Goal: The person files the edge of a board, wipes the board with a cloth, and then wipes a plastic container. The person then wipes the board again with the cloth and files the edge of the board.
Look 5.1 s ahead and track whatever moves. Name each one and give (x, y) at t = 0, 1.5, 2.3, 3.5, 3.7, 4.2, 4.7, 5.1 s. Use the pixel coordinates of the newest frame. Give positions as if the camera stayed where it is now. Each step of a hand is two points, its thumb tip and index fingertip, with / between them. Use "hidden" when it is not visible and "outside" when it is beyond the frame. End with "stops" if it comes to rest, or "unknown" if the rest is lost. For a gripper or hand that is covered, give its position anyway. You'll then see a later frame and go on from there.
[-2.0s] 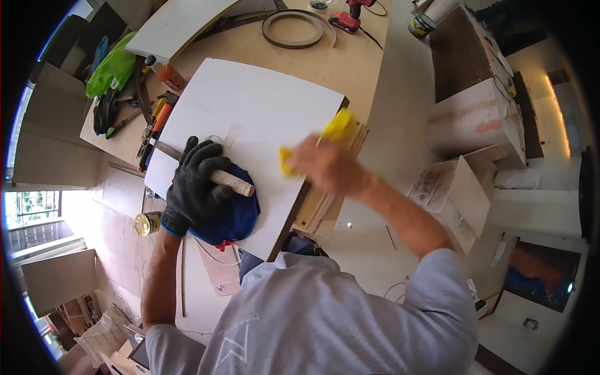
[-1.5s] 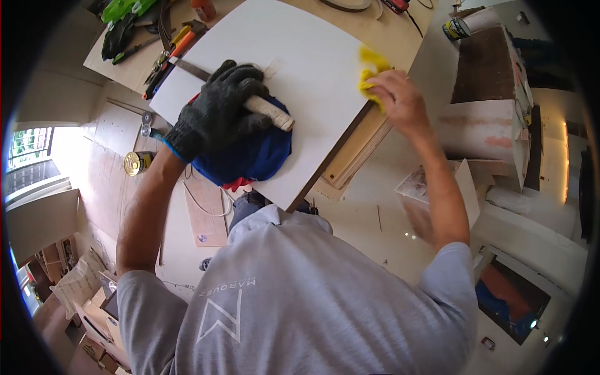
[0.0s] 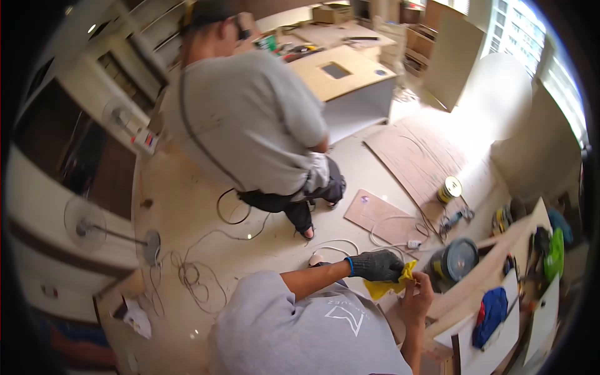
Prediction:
yellow cloth: (394, 282) (162, 197) (146, 157) (138, 140) stops
left hand: (395, 281)/(396, 277) (147, 209)/(147, 206) (131, 145)/(129, 137) (132, 141)/(134, 137) stops
right hand: (411, 280)/(412, 276) (161, 199)/(162, 193) (144, 156)/(146, 154) (136, 142)/(138, 137) stops

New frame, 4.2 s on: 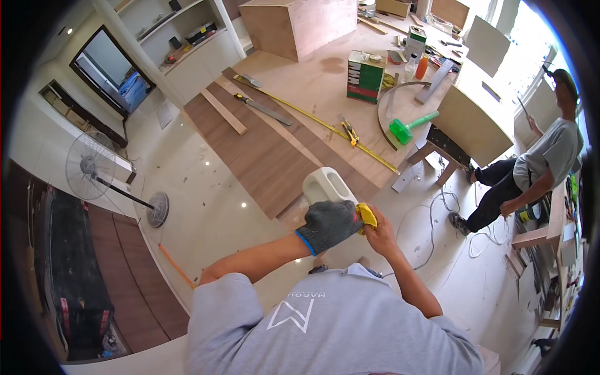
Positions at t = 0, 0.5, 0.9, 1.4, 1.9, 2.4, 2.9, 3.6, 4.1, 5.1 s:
white plastic jug: (329, 192) (329, 190) (329, 193) (330, 191) (335, 198) (339, 198) (338, 198) (340, 212) (338, 215) (338, 201)
red screw cap: (356, 216) (356, 216) (355, 216) (355, 219) (355, 221) (355, 221) (349, 210) (347, 179) (344, 188) (369, 184)
left hand: (356, 226)/(347, 213) (359, 221)/(350, 210) (353, 223)/(346, 214) (360, 230)/(355, 210) (357, 233)/(356, 215) (362, 234)/(354, 218) (359, 219)/(342, 211) (350, 185)/(347, 169) (348, 193)/(341, 181) (375, 188)/(358, 184)
right hand: (364, 222)/(361, 205) (367, 225)/(359, 203) (367, 227)/(361, 206) (361, 225)/(357, 208) (361, 226)/(357, 207) (359, 227)/(356, 210) (360, 226)/(357, 211) (366, 216)/(366, 204) (362, 217)/(362, 196) (377, 223)/(375, 207)

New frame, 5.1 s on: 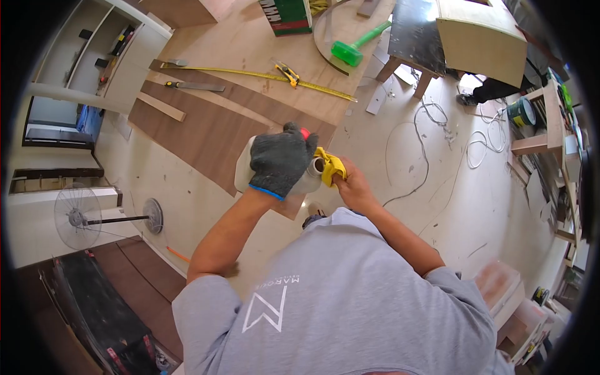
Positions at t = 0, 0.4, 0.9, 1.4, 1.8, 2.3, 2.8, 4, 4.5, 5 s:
yellow cloth: (330, 166) (337, 164) (343, 164) (348, 162) (349, 162) (346, 162) (314, 168) (355, 155) (374, 154) (381, 146)
white plastic jug: (272, 167) (272, 166) (272, 165) (275, 162) (276, 162) (275, 163) (287, 169) (281, 163) stops
red screw cap: (305, 134) (314, 132) hidden hidden hidden hidden (276, 136) (299, 163) (298, 162) (293, 166)
left hand: (313, 137)/(291, 139) (321, 138)/(299, 139) (331, 138)/(308, 136) (338, 136)/(315, 134) (341, 134)/(320, 133) (339, 136)/(316, 135) (283, 138)/(266, 134) (305, 175)/(288, 159) (302, 175)/(288, 160) (293, 176)/(289, 158)
right hand: (333, 174)/(325, 156) (340, 171)/(331, 156) (341, 170)/(336, 157) (344, 168)/(339, 158) (346, 167)/(339, 155) (345, 169)/(339, 159) (317, 175)/(308, 161) (355, 163)/(352, 155) (375, 162)/(371, 154) (382, 151)/(376, 144)

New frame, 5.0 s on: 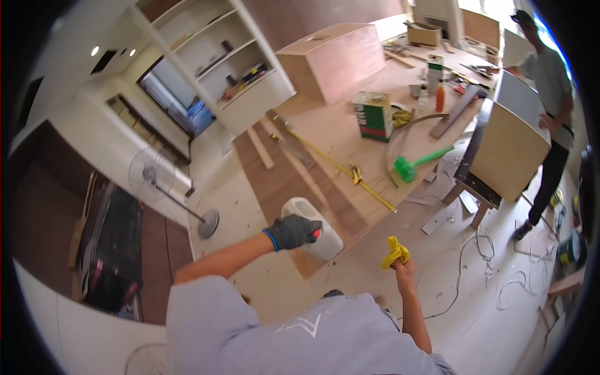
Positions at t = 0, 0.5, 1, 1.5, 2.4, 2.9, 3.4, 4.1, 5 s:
yellow cloth: (396, 252) (405, 246) (409, 248) (412, 247) (435, 239) (463, 253) (512, 269) (560, 305) hidden
left hand: (313, 239)/(318, 228) (312, 242)/(315, 230) (313, 238)/(316, 222) (315, 240)/(312, 226) (320, 244)/(316, 231) (337, 235)/(330, 220) (478, 218)/(480, 208) (523, 258)/(521, 250) unknown
right hand: (394, 256)/(393, 249) (403, 250)/(401, 245) (407, 251)/(405, 249) (412, 249)/(409, 245) (435, 241)/(433, 237) (462, 253)/(462, 249) (512, 270)/(515, 269) unknown

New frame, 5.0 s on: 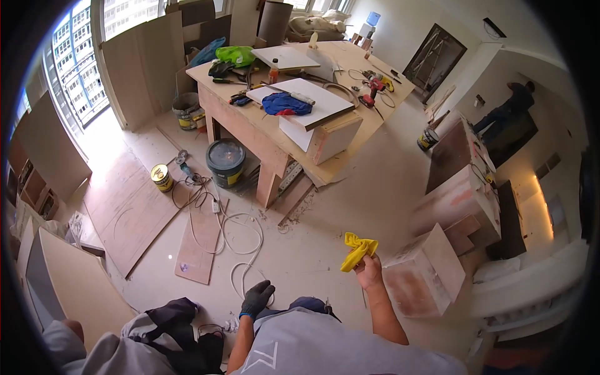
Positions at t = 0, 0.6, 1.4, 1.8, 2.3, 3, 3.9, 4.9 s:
yellow cloth: (359, 250) (362, 143) (328, 100) (322, 96) (322, 92) (358, 94) (344, 107) (360, 108)
left hand: (271, 288)/(266, 284) (250, 218)/(239, 218) (201, 179)/(196, 182) (200, 171)/(196, 174) (209, 180)/(201, 184) (296, 95)/(297, 82) (308, 102)/(310, 93) (308, 102)/(310, 94)
right hand: (361, 253)/(358, 243) (367, 146)/(359, 141) (332, 101)/(333, 100) (326, 98)/(328, 98) (326, 93)/(324, 90) (360, 94)/(362, 90) (348, 112)/(346, 104) (365, 104)/(364, 102)

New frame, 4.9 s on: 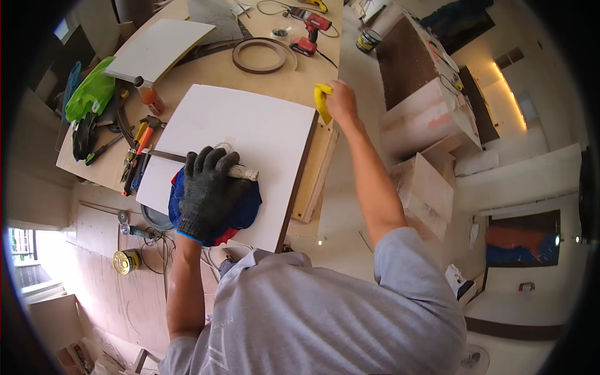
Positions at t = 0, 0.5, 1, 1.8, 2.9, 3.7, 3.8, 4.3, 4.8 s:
yellow cloth: (322, 101) (302, 130) (276, 234) (274, 240) (281, 244) (291, 217) (291, 214) (293, 183) (293, 197)
right hand: (330, 92)/(325, 86) (311, 134)/(303, 124) (290, 236)/(275, 230) (289, 234)/(272, 228) (297, 245)/(280, 238) (301, 224)/(287, 211) (304, 219)/(290, 205) (305, 186)/(295, 175) (304, 201)/(296, 187)

